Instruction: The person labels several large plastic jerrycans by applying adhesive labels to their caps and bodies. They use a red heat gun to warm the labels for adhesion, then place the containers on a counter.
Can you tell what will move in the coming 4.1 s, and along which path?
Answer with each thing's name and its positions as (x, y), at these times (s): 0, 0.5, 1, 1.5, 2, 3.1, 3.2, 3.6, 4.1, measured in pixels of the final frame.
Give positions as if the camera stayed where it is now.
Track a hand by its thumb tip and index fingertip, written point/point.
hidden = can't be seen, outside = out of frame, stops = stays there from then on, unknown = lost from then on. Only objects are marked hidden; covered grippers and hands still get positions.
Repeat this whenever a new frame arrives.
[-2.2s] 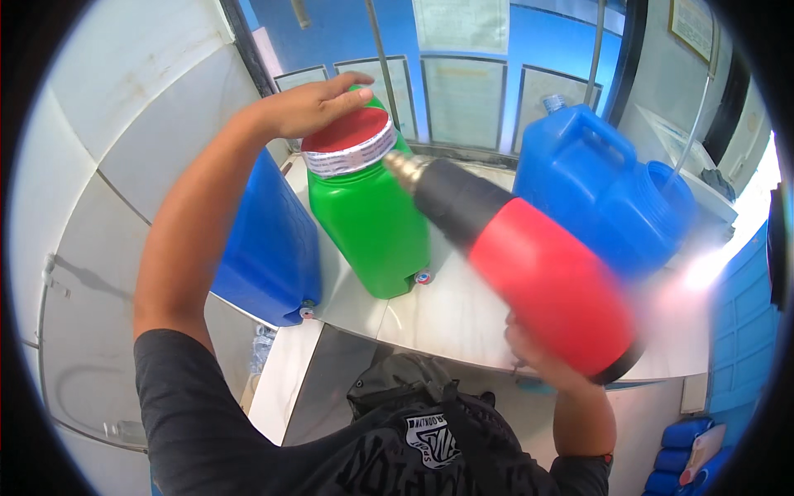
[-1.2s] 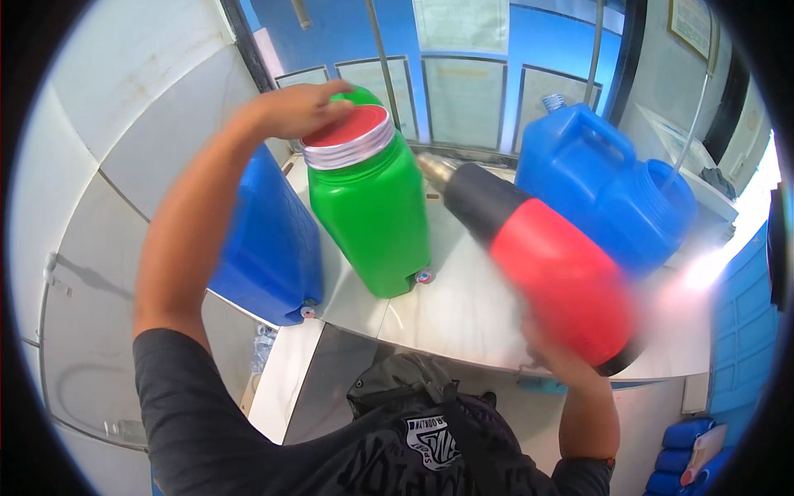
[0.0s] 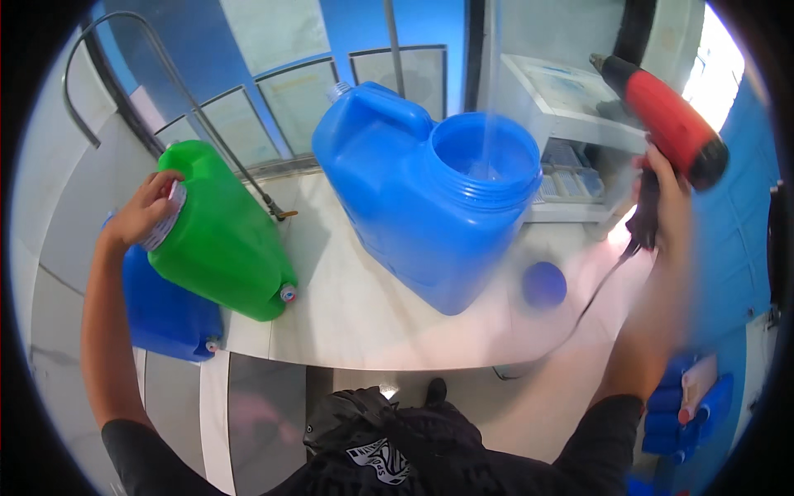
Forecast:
red heat gun: (664, 122) (560, 81) (584, 99) stops
green jerrycan with red cap: (223, 238) (215, 242) (215, 242) (216, 248) (284, 410) (552, 397) (582, 382) (643, 341) (643, 341)
left hand: (172, 190)/(180, 180) (158, 228)/(134, 182) (162, 240)/(162, 179) (179, 180)/(172, 173) (179, 339)/(164, 336) (555, 404)/(549, 394) (588, 386)/(585, 379) (589, 407)/(587, 400) (270, 309)/(261, 286)
right hand: (652, 150)/(645, 148) (578, 91)/(590, 76) (610, 200)/(626, 166) (538, 380)/(538, 368) (363, 455)/(376, 400) outside outside outside (532, 424)/(529, 433)

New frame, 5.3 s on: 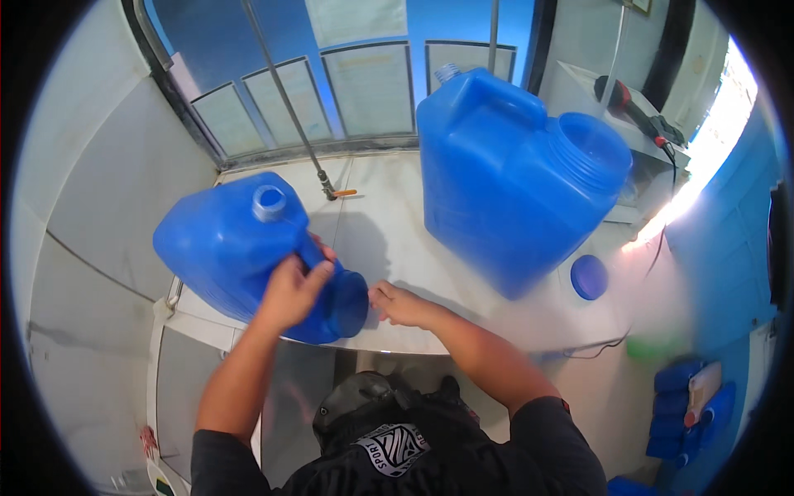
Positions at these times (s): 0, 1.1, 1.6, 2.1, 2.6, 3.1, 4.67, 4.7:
blue jerrycan with spigot: (248, 254) (224, 214) (205, 155) (278, 205) (284, 215) (278, 207) stops
blue screw cap: (351, 304) (405, 252) (420, 239) (358, 193) (420, 269) (418, 311) stops
left hand: (326, 262)/(321, 249) (329, 249)/(326, 230) (254, 171)/(248, 153) (226, 110)/(234, 122) (219, 113)/(232, 128) (363, 360)/(359, 361) (365, 426)/(368, 425) (356, 424)/(358, 423)
right hand: (367, 293)/(373, 299) (388, 263)/(420, 222) (433, 228)/(423, 222) (370, 190)/(374, 177) (416, 285)/(410, 266) (441, 367)/(443, 363) (558, 339)/(562, 338) (555, 343)/(560, 342)

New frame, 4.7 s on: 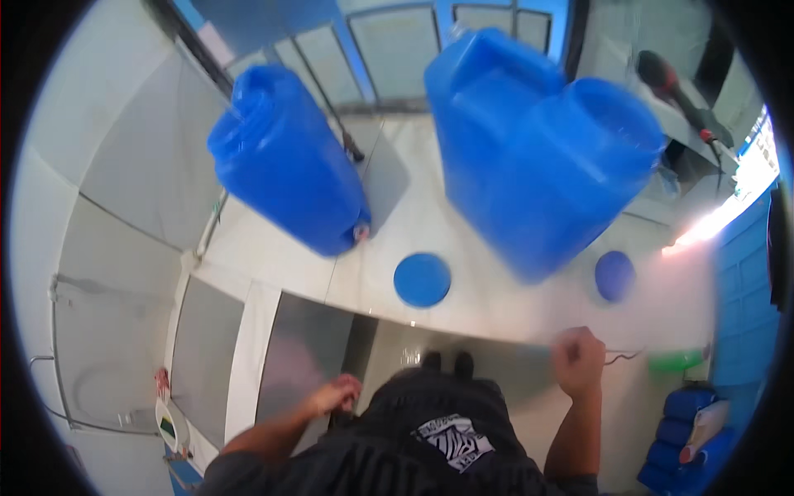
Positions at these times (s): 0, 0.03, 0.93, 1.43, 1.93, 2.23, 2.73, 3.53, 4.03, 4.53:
left hand: (357, 388)/(360, 388) (349, 385)/(352, 385) (356, 425)/(365, 425) outside (440, 487)/(456, 474) (428, 485)/(433, 471) outside (546, 474)/(554, 467) (621, 440)/(620, 438) (607, 447)/(611, 444)
right hand: (558, 338)/(563, 339) (555, 342)/(560, 342) outside unknown

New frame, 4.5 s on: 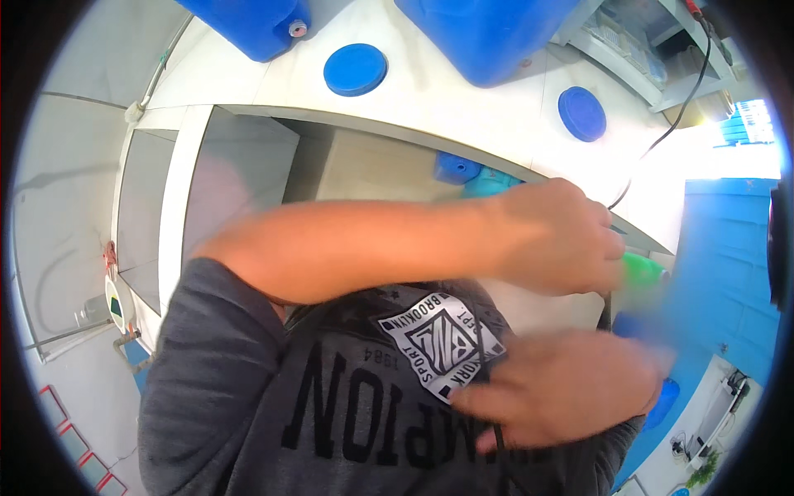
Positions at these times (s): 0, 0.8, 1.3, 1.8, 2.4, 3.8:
left hand: (579, 276)/(584, 271) (270, 167)/(257, 150) (319, 101)/(343, 56) (461, 205)/(486, 183) (404, 288)/(410, 282) (437, 192)/(443, 172)
right hand: (509, 425)/(506, 400) (581, 441)/(553, 379) outside (611, 493)/(630, 463) (642, 288)/(651, 295) (604, 395)/(594, 374)

